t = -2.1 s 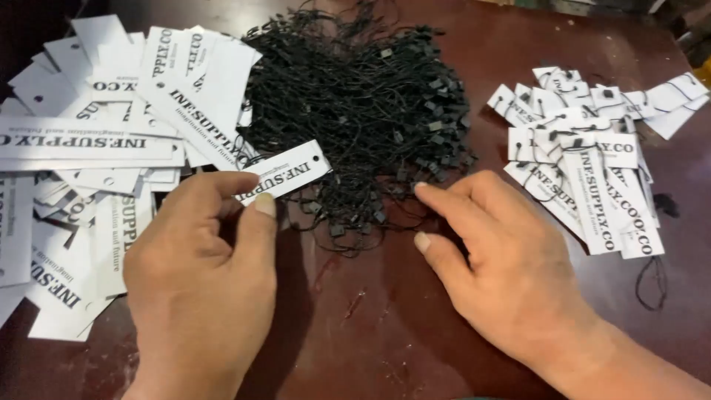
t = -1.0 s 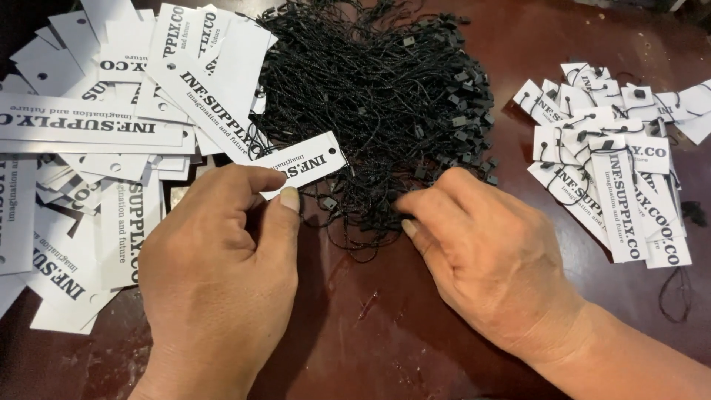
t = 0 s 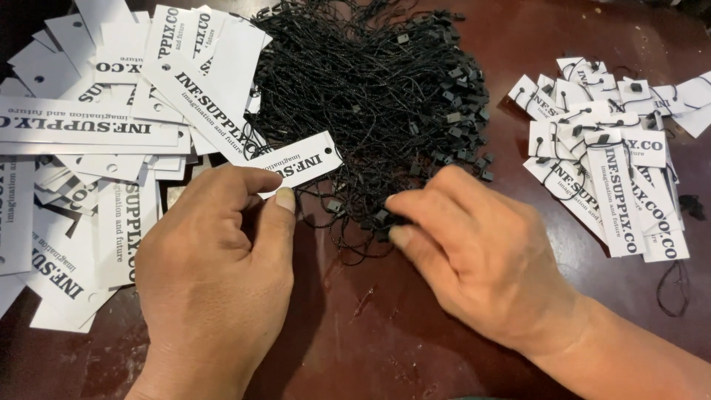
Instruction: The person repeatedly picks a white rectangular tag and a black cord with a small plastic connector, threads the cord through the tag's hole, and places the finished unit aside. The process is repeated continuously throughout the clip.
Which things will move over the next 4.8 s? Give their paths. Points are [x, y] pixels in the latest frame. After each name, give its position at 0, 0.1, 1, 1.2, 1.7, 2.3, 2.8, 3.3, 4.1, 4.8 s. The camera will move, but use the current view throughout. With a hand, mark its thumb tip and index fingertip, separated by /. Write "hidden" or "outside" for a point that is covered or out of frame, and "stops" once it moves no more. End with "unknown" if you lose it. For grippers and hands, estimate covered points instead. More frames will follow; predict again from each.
black cord with plastic connector: hidden hidden hidden hidden hidden hidden [407, 228] [428, 218] [436, 220] [421, 236]
left hand: [276, 196]/[279, 192] [277, 195]/[277, 190] [279, 196]/[278, 192] [280, 198]/[279, 190] [280, 197]/[279, 189] [281, 198]/[279, 192] [281, 197]/[280, 192] [280, 198]/[281, 199] [279, 201]/[284, 196] [418, 242]/[418, 230]
right hand: [395, 222]/[394, 204] [388, 234]/[378, 214] [390, 235]/[404, 234] [398, 218]/[404, 225] [412, 214]/[417, 231] [407, 226]/[410, 218] [416, 231]/[418, 237] [440, 222]/[450, 222] [442, 225]/[428, 203] [421, 237]/[403, 214]

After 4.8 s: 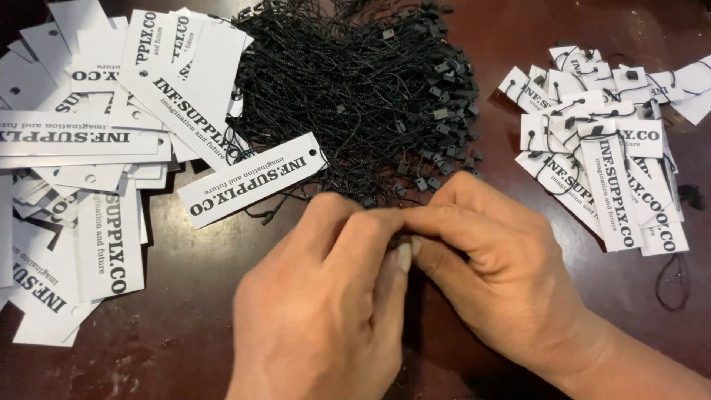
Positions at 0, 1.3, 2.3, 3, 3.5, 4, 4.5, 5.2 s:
white printed paper tag: [69, 142] [69, 142] [69, 142] [69, 142] [69, 142] hidden hidden [337, 248]
black cord with plastic connector: [404, 237] [464, 203] [501, 213] [427, 230] [447, 247] [429, 271] stops
left hand: [400, 244]/[400, 231] [427, 206]/[433, 202] [506, 251]/[481, 246] [431, 249]/[437, 203] [243, 170]/[221, 144] [158, 136]/[111, 131] [155, 160]/[107, 146] [289, 87]/[288, 100]
right hand: [405, 238]/[387, 215] [466, 178]/[485, 178] [525, 182]/[424, 195] [440, 269]/[426, 246] [453, 236]/[458, 262] [430, 261]/[438, 281] [428, 259]/[437, 283] [427, 240]/[435, 259]

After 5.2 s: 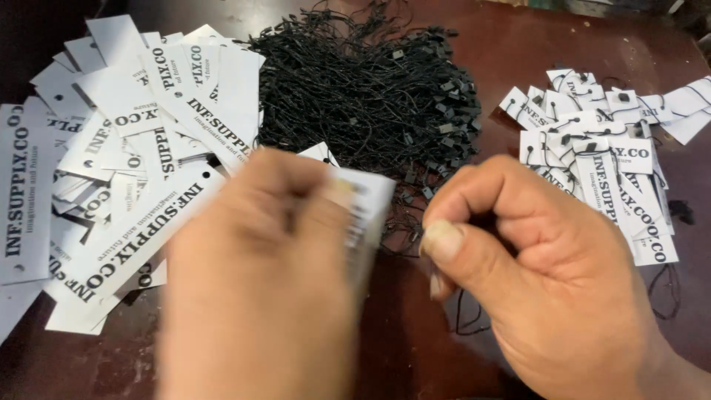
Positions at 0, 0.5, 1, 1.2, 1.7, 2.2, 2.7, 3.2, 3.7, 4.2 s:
white printed paper tag: [358, 244] [450, 296] [488, 315] [505, 315] [490, 255] [528, 288] [499, 277] [496, 291] [504, 271] [480, 255]
black cord with plastic connector: [435, 267] [450, 225] [452, 236] [453, 241] [466, 205] [479, 231] [457, 236] [463, 229] [468, 238] [462, 223]
left hand: [318, 102]/[315, 113] [447, 239]/[459, 205] [444, 246]/[452, 253] [445, 254]/[439, 254] [306, 188]/[305, 196] [468, 254]/[450, 254] [442, 253]/[414, 273] [460, 255]/[448, 281] [448, 261]/[435, 273] [453, 257]/[445, 268]
right hand: [436, 242]/[442, 260] [471, 210]/[471, 223] [445, 234]/[450, 258] [453, 232]/[451, 258] [488, 212]/[481, 227] [511, 201]/[475, 235] [477, 215]/[431, 244] [467, 223]/[473, 225] [488, 219]/[462, 216] [484, 219]/[468, 243]

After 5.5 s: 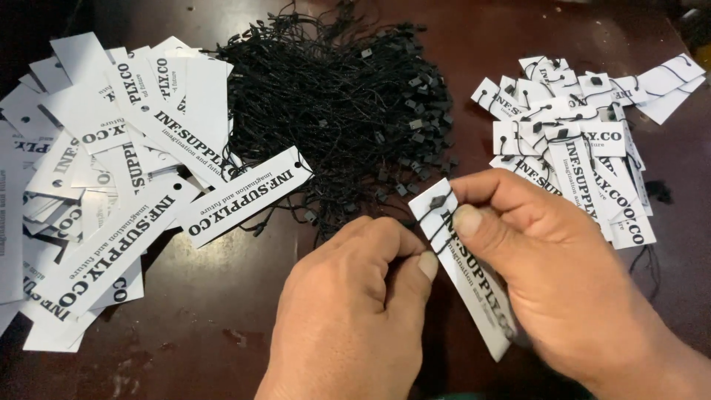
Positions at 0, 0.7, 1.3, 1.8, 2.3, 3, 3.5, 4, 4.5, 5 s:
white printed paper tag: [244, 197] [244, 197] [233, 188] [196, 152] [237, 211] [222, 214] stops
white printed paper tag: [467, 270] [563, 191] [558, 173] stops
black cord with plastic connector: [437, 216] [537, 142] [543, 142] stops
black cord with plastic connector: hidden hidden hidden [406, 198] [419, 202] [417, 205] [431, 193] [493, 193] [458, 209] [446, 219]
left hand: [422, 263]/[411, 275] [333, 228]/[330, 216] [226, 204]/[187, 195] [195, 177]/[156, 197] [221, 226]/[195, 231] [429, 218]/[433, 195] [435, 208]/[427, 144] [335, 164]/[324, 186] [433, 213]/[429, 223] [358, 220]/[372, 219]
right hand: [457, 215]/[444, 197] [558, 140]/[557, 118] [400, 221]/[391, 182] [408, 210]/[401, 176] [424, 205]/[427, 217] [434, 211]/[432, 212] [442, 190]/[436, 178] [537, 177]/[514, 163] [464, 192]/[435, 197] [465, 212]/[453, 214]

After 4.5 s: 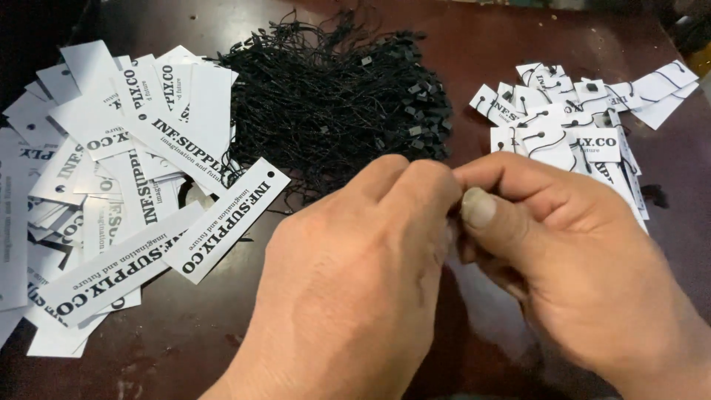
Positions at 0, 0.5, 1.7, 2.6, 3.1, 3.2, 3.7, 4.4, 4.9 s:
white printed paper tag: [227, 220] [227, 220] [224, 221] [373, 260] [412, 253] [417, 261] [427, 288] [443, 310] [444, 331]
black cord with plastic connector: [457, 213] [445, 224] [407, 265] [428, 214] [448, 193] [451, 196] hidden hidden hidden
left hand: [431, 218]/[427, 227] [358, 224]/[371, 224] [235, 242]/[182, 243] [381, 265]/[380, 184] [417, 297]/[444, 189] [421, 306]/[454, 193] [428, 259]/[441, 221] [428, 259]/[441, 232] [442, 257]/[445, 265]
right hand: [462, 197]/[433, 202] [463, 216]/[452, 218] [412, 250]/[409, 264] [434, 195]/[436, 205] [454, 191]/[457, 201] [461, 184]/[460, 196] [444, 225]/[445, 234] [449, 236]/[445, 255] [451, 233]/[434, 268]

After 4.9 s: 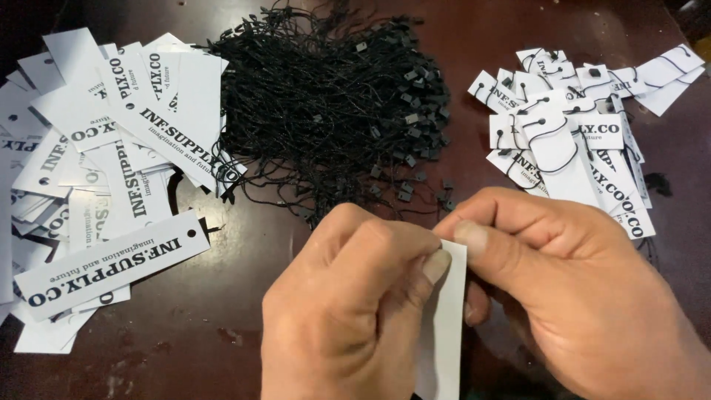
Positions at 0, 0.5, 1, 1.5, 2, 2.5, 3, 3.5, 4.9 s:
white printed paper tag: [444, 328] [451, 245] [447, 316] [472, 245] [457, 263] [491, 229] [456, 245] [426, 285] [598, 192]
black cord with plastic connector: hidden [402, 182] [424, 244] [430, 213] [433, 219] [467, 205] [452, 228] [414, 242] [584, 145]
left hand: [442, 251]/[445, 259] [276, 164]/[283, 200] [430, 273]/[414, 256] [408, 244]/[393, 261] [423, 241]/[418, 249] [399, 244]/[404, 238] [397, 247]/[408, 234] [393, 219]/[400, 220] [274, 176]/[271, 174]
right hand: [452, 226]/[434, 262] [491, 186]/[477, 214] [450, 210]/[439, 204] [438, 226]/[412, 204] [446, 231]/[420, 246] [477, 200]/[445, 199] [472, 210]/[453, 254] [425, 268]/[418, 224] [603, 137]/[582, 120]

